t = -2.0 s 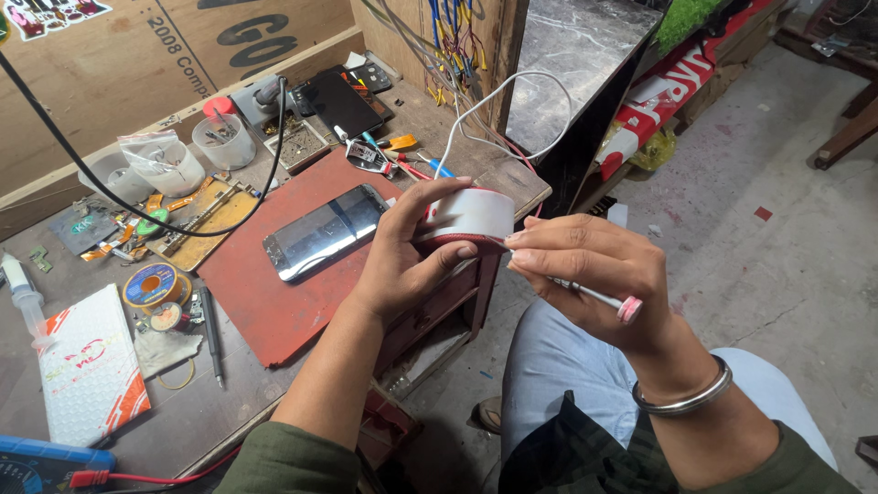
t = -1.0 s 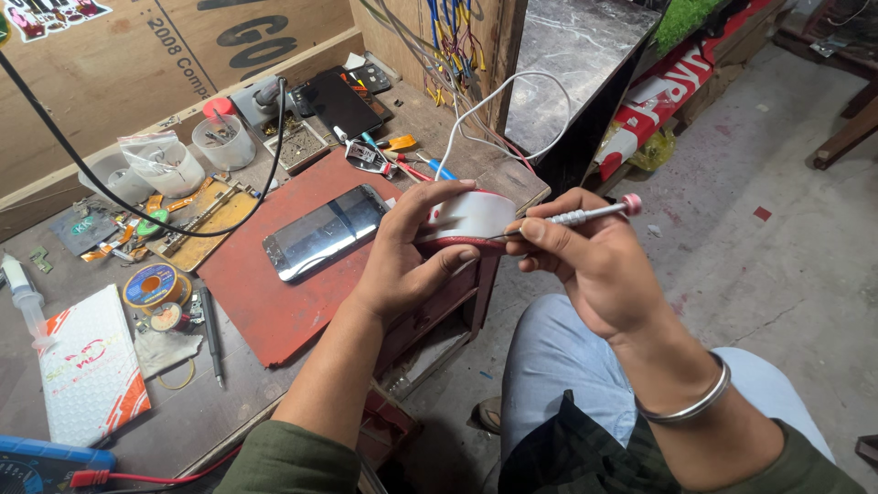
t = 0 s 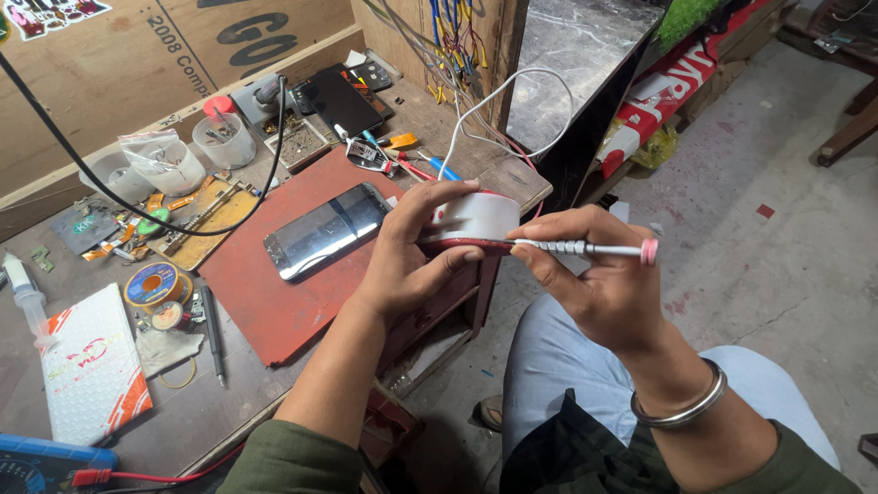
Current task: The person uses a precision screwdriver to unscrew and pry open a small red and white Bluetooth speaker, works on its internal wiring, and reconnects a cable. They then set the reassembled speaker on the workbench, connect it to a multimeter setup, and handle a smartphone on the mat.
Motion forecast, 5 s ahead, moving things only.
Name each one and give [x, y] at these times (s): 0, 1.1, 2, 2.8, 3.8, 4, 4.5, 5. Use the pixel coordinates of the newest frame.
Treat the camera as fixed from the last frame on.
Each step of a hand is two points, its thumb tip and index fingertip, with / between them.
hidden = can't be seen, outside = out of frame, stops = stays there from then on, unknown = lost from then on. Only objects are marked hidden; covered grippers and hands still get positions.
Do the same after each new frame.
red and white Bluetooth speaker: [469, 224] [471, 228] [470, 223] [465, 220] [465, 213] [464, 214] [458, 208] [449, 203]
silver precision screwdriver with pink cap: [579, 248] [583, 211] [572, 209] [565, 205] [541, 219] [533, 216] [516, 222] [517, 213]
left hand: [484, 258]/[471, 186] [488, 266]/[476, 192] [484, 260]/[471, 189] [483, 257]/[466, 187] [474, 244]/[460, 178] [470, 243]/[455, 182] [468, 229]/[451, 176] [444, 222]/[434, 166]
right hand: [524, 253]/[534, 237] [528, 230]/[539, 225] [536, 220]/[538, 218] [526, 216]/[532, 219] [486, 240]/[487, 177] [483, 234]/[484, 182] [473, 220]/[484, 175] [470, 233]/[475, 159]

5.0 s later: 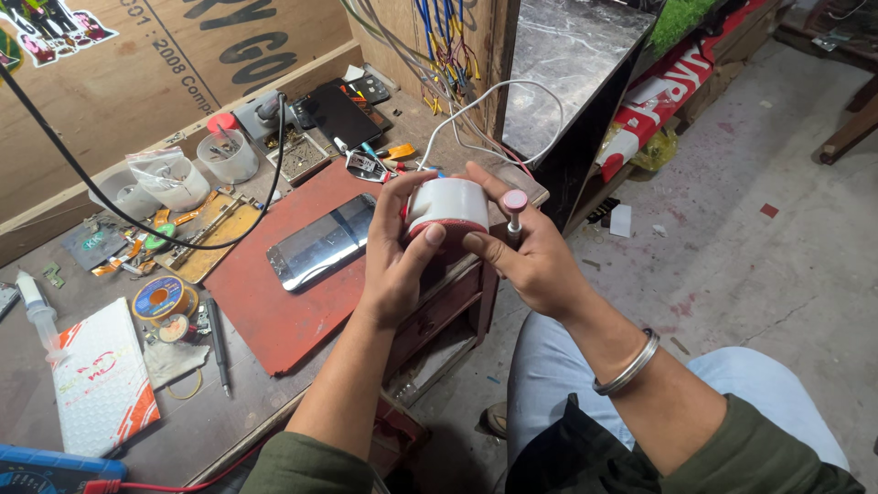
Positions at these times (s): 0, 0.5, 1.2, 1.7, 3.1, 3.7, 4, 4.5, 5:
red and white Bluetooth speaker: [447, 211] [447, 215] [445, 214] [444, 204] [415, 219] [455, 206] [455, 207] [442, 228] [480, 202]
silver precision screwdriver with pink cap: [514, 220] [515, 218] [495, 214] [488, 217] [497, 257] [568, 241] [572, 230] [513, 255] [532, 246]
left hand: [442, 230]/[431, 175] [448, 238]/[436, 185] [447, 236]/[435, 183] [446, 218]/[438, 178] [333, 192]/[410, 177] [390, 205]/[431, 197] [394, 208]/[418, 182] [405, 225]/[386, 169] [456, 256]/[421, 192]
right hand: [468, 240]/[472, 167] [472, 238]/[462, 183] [460, 231]/[453, 186] [461, 217]/[462, 174] [445, 291]/[461, 215] [499, 241]/[542, 173] [516, 225]/[540, 170] [463, 294]/[472, 229] [476, 258]/[483, 237]

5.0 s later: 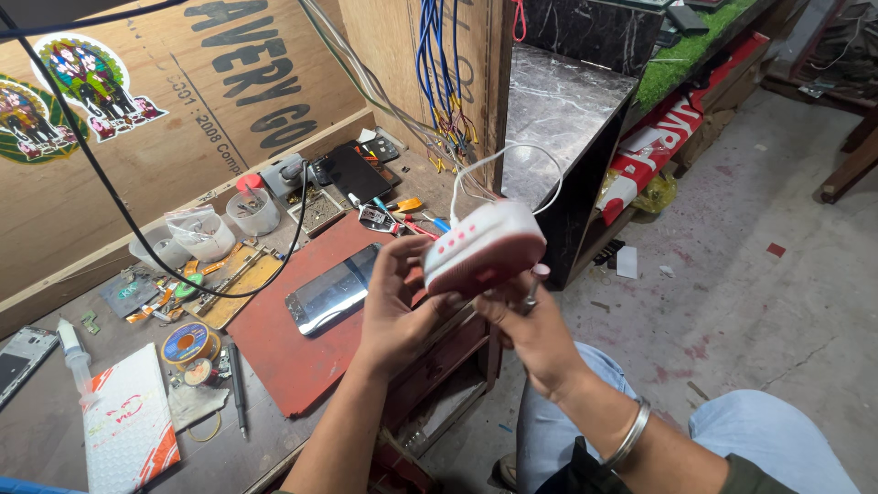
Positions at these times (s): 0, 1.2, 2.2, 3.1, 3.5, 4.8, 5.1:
red and white Bluetooth speaker: [483, 248] [476, 268] [473, 270] [465, 272] stops
silver precision screwdriver with pink cap: [534, 290] [561, 275] [527, 271] [526, 258] [528, 255] [572, 260] [562, 256]
left hand: [461, 300]/[427, 240] [441, 308]/[439, 252] [460, 289]/[448, 248] [478, 305]/[458, 249] [480, 303]/[461, 249] [473, 295]/[454, 260] [474, 298]/[454, 260]
right hand: [480, 302]/[487, 281] [502, 295]/[517, 232] [482, 296]/[489, 234] [507, 276]/[496, 236] [507, 273]/[488, 241] [583, 222]/[543, 252] [527, 258]/[522, 251]

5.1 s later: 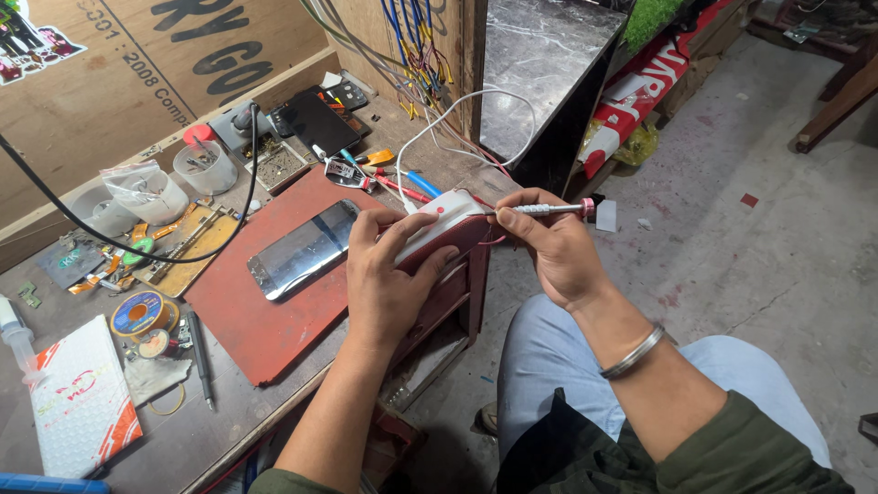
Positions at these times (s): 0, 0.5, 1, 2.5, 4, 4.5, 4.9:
silver precision screwdriver with pink cap: [543, 210] [531, 200] [530, 205] [490, 225] [594, 220] [582, 227] [540, 249]
left hand: [452, 256]/[431, 217] [455, 256]/[431, 219] [456, 240]/[437, 224] [463, 237]/[456, 220] [456, 254]/[442, 229] [447, 254]/[426, 220] [449, 257]/[430, 231]
right hand: [507, 213]/[502, 205] [492, 203]/[491, 195] [484, 198]/[486, 191] [471, 232]/[463, 216] [542, 201]/[529, 218] [532, 224]/[518, 212] [484, 256]/[493, 204]

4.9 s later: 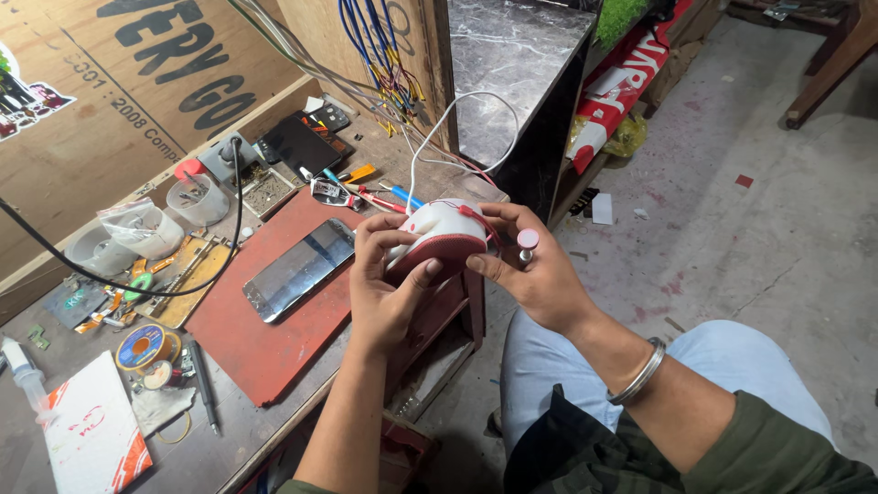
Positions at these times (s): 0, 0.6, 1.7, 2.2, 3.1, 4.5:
red and white Bluetooth speaker: [439, 239] [435, 237] [377, 243] [373, 251] [418, 267] [446, 182]
silver precision screwdriver with pink cap: [527, 251] [585, 228] [500, 256] [511, 235] [564, 207] [489, 207]
left hand: [439, 266]/[418, 242] [431, 258]/[413, 238] [320, 235]/[338, 233] [316, 231]/[336, 228] [374, 248]/[360, 227] [381, 243]/[383, 238]
right hand: [472, 262]/[477, 210] [539, 214]/[527, 192] [472, 266]/[474, 233] [487, 230]/[486, 220] [520, 226]/[497, 215] [456, 233]/[490, 181]

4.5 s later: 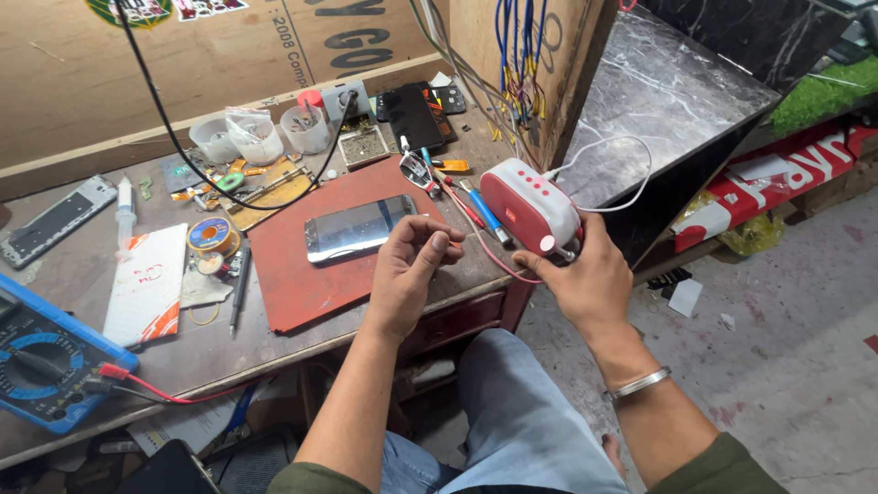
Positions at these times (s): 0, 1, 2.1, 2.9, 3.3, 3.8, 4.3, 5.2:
silver precision screwdriver with pink cap: [558, 250] [457, 218] hidden [442, 201] stops
left hand: [441, 236]/[445, 232] [410, 263]/[422, 265] [340, 242]/[335, 239] [348, 239]/[343, 241] [348, 240]/[344, 246] [353, 244]/[347, 250] stops
right hand: [516, 258]/[574, 222] [467, 265]/[458, 239] [430, 233]/[424, 216] [409, 248]/[403, 240] [430, 241]/[423, 233] [426, 256]/[420, 245] stops

